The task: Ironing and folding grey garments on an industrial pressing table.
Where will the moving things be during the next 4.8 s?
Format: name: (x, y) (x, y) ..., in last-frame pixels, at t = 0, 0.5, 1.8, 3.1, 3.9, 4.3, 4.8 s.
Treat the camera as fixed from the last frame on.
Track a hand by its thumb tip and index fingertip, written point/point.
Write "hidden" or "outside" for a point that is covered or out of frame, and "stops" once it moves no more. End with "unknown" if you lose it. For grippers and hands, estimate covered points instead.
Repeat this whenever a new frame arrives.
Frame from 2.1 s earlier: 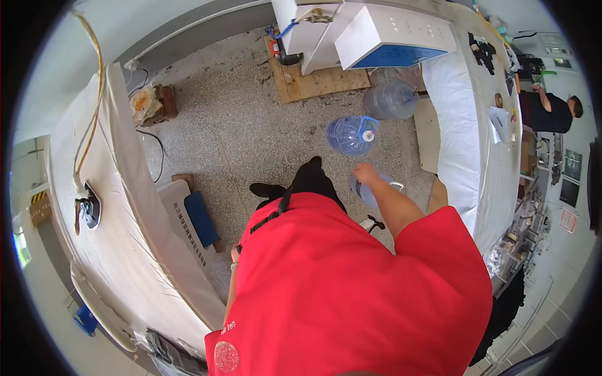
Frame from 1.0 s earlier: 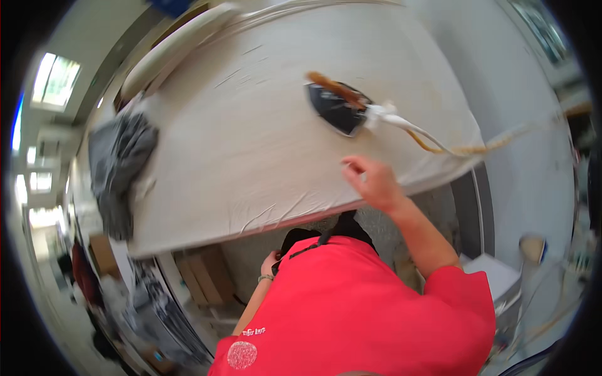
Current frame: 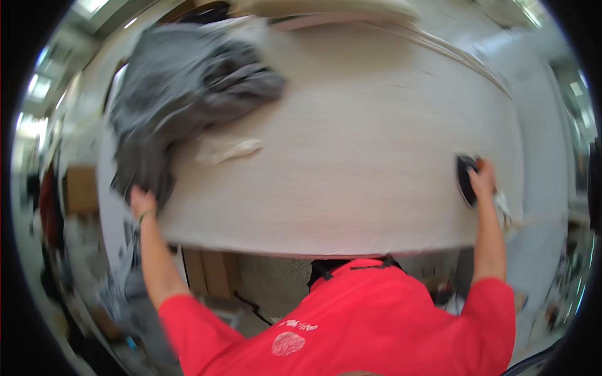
black steam iron with wooden handle: (469, 179) (466, 179) (484, 164) stops
grey hooded top with dark lettering: (179, 99) (216, 66) (389, 155) (423, 107) (388, 188) (374, 192) (361, 190)
left hand: (148, 191)/(138, 186) (160, 152)/(150, 154) (481, 201)/(472, 197) (411, 138)/(420, 139) (372, 200)/(371, 192) (382, 221)/(384, 216) (413, 200)/(414, 193)
right hand: (472, 169)/(480, 162) (462, 157)/(467, 151) (478, 219)/(478, 213) (569, 228)/(579, 216) (539, 222)/(536, 217) (486, 202)/(487, 198) (462, 167)/(465, 164)

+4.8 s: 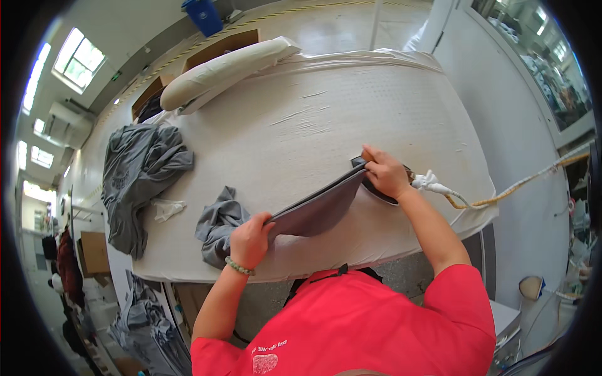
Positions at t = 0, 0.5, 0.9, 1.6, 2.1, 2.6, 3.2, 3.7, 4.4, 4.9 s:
black steam iron with wooden handle: (378, 184) (378, 184) (378, 184) (378, 184) (378, 184) (378, 184) (378, 184) (395, 173) (361, 209) (313, 224)
grey hooded top with dark lettering: (268, 221) (255, 223) (234, 209) (232, 195) (272, 212) (272, 212) (276, 211) (277, 212) (272, 215) (272, 214)
left hand: (273, 221)/(269, 215) (283, 234)/(275, 228) (183, 198)/(182, 192) (244, 213)/(242, 208) (294, 240)/(294, 235) (330, 200)/(329, 183) (350, 215)/(354, 194) (359, 226)/(353, 201) (329, 242)/(319, 220) (265, 190)/(262, 185)
right hand: (371, 172)/(371, 167) (434, 146)/(434, 140) (343, 136)/(336, 131) (342, 140)/(340, 136) (375, 196)/(372, 191) (352, 176)/(360, 171) (365, 192)/(373, 193) (402, 163)/(408, 148) (366, 205)/(371, 195) (322, 228)/(330, 217)

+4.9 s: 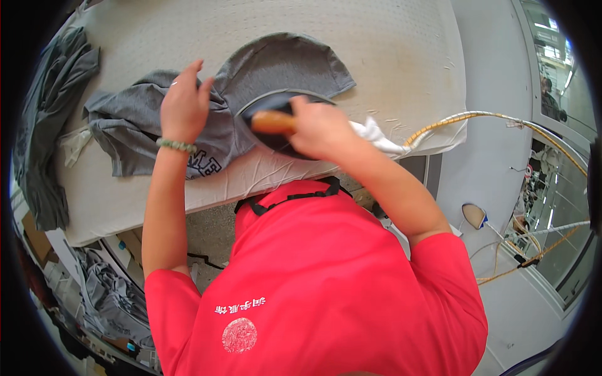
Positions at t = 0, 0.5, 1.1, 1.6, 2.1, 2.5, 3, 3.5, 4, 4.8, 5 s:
black steam iron with wooden handle: (280, 122) (308, 71) (329, 76) (387, 108) (306, 112) (230, 78) (411, 72) (417, 77) stops
grey hooded top with dark lettering: (218, 111) (212, 115) (215, 116) (211, 111) (170, 120) (166, 125) (143, 134) (179, 30) (234, 102) (84, 84) (148, 102)
left hand: (208, 76)/(203, 69) (227, 67)/(219, 70) (220, 72)/(213, 74) (335, 94)/(339, 84) (183, 163)/(183, 155) (190, 195)/(186, 185) (319, 16)/(301, 29) unknown
right hand: (293, 127)/(302, 111) (319, 69)/(331, 66) (341, 68)/(354, 70) (399, 97)/(406, 103) (311, 117)/(316, 93) (241, 68)/(249, 64) (412, 63)/(419, 55) (372, 30)/outside (404, 59)/(394, 51) (434, 83)/(432, 63) (378, 95)/(377, 86)

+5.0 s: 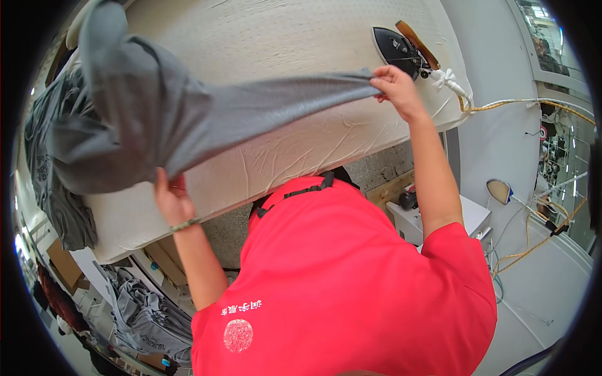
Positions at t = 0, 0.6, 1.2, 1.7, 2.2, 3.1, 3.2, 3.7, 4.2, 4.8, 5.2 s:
black steam iron with wooden handle: (403, 52) (403, 52) (403, 52) (403, 52) (403, 52) (403, 52) (403, 52) (403, 52) (403, 52) (393, 90) (380, 97)
grey hooded top with dark lettering: (165, 118) (195, 117) (198, 135) (194, 128) (189, 130) (200, 123) (199, 126) (206, 126) (208, 123) (211, 128) (209, 131)
left hand: (152, 169)/(153, 162) (153, 159)/(156, 154) (208, 163)/(211, 169) (220, 167)/(217, 177) (265, 122)/(261, 102) (316, 104)/(314, 87) (337, 103)/(335, 87) (352, 105)/(354, 88) (356, 105)/(353, 83) (362, 107)/(355, 79) (361, 109)/(353, 82)
right hand: (373, 80)/(372, 72) (352, 106)/(353, 100) (362, 100)/(354, 91) (363, 102)/(357, 89) (306, 125)/(305, 99) (360, 96)/(356, 82) (358, 100)/(353, 88) (356, 99)/(353, 87) (377, 95)/(376, 88) (400, 82)/(395, 65) (387, 98)/(380, 84)

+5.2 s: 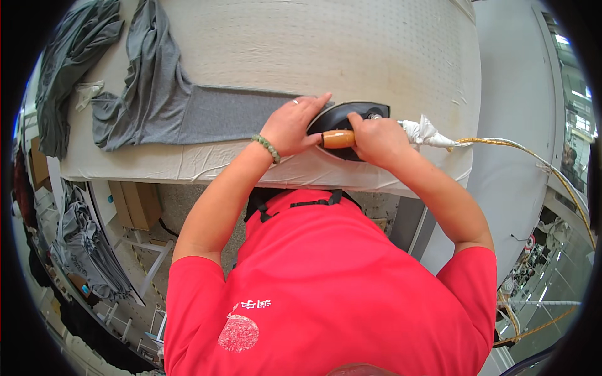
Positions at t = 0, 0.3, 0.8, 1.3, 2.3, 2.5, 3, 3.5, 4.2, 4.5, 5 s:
black steam iron with wooden handle: (347, 131) (335, 112) (219, 81) (199, 138) (404, 101) stops
grey hooded top with dark lettering: (169, 103) (166, 102) (168, 101) (169, 100) (189, 126) (205, 140) (134, 145) (165, 110) (173, 108) (173, 104) (182, 101)
left hand: (321, 136)/(324, 104) (257, 116)/(251, 94) (224, 156)/(208, 132) (135, 152)/(142, 148) (68, 174)/(77, 150) (95, 163)/(99, 148) (24, 213)/(32, 191) (118, 70)/(107, 66) (175, 63)/(174, 60) (177, 58)/(177, 56) (204, 53)/(200, 48)
right hand: (357, 135)/(356, 117) (340, 111)/(347, 100) (227, 79)/(233, 68) (212, 147)/(217, 136) (330, 53)/(337, 16) (324, 82)/(319, 60) (318, 82)/(324, 71) (347, 121)/(355, 116) (323, 130)/(332, 118) (343, 132)/(350, 120) (338, 117)/(347, 107)

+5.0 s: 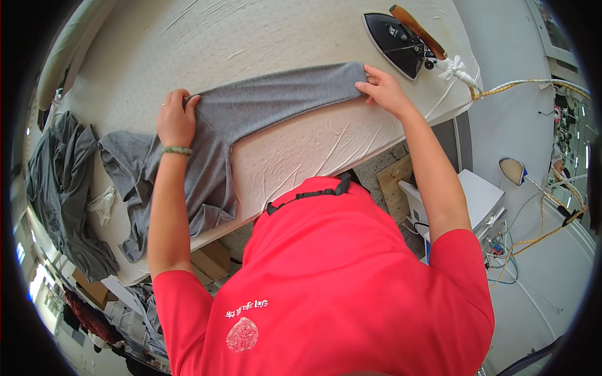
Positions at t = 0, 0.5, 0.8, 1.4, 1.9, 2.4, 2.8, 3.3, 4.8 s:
black steam iron with wooden handle: (400, 42) (400, 42) (400, 42) (400, 42) (400, 42) (400, 42) (400, 42) (400, 42) (388, 53)
grey hooded top with dark lettering: (202, 150) (187, 157) (186, 158) (185, 157) (185, 159) (184, 162) (192, 159) (195, 157) (199, 160)
left hand: (196, 97)/(189, 95) (230, 151)/(234, 141) (236, 154)/(238, 145) (242, 151)/(241, 138) (242, 150)/(241, 138) (241, 150)/(240, 138) (255, 153)/(249, 138) (311, 128)/(307, 108) (360, 117)/(357, 97)
right hand: (356, 85)/(355, 71) (357, 86)/(361, 72) (359, 88)/(363, 72) (423, 84)/(417, 62) (544, 235)/(553, 160) (538, 249)/(553, 178) (497, 162)/(493, 113) (351, 91)/(350, 80) (395, 47)/(396, 40)

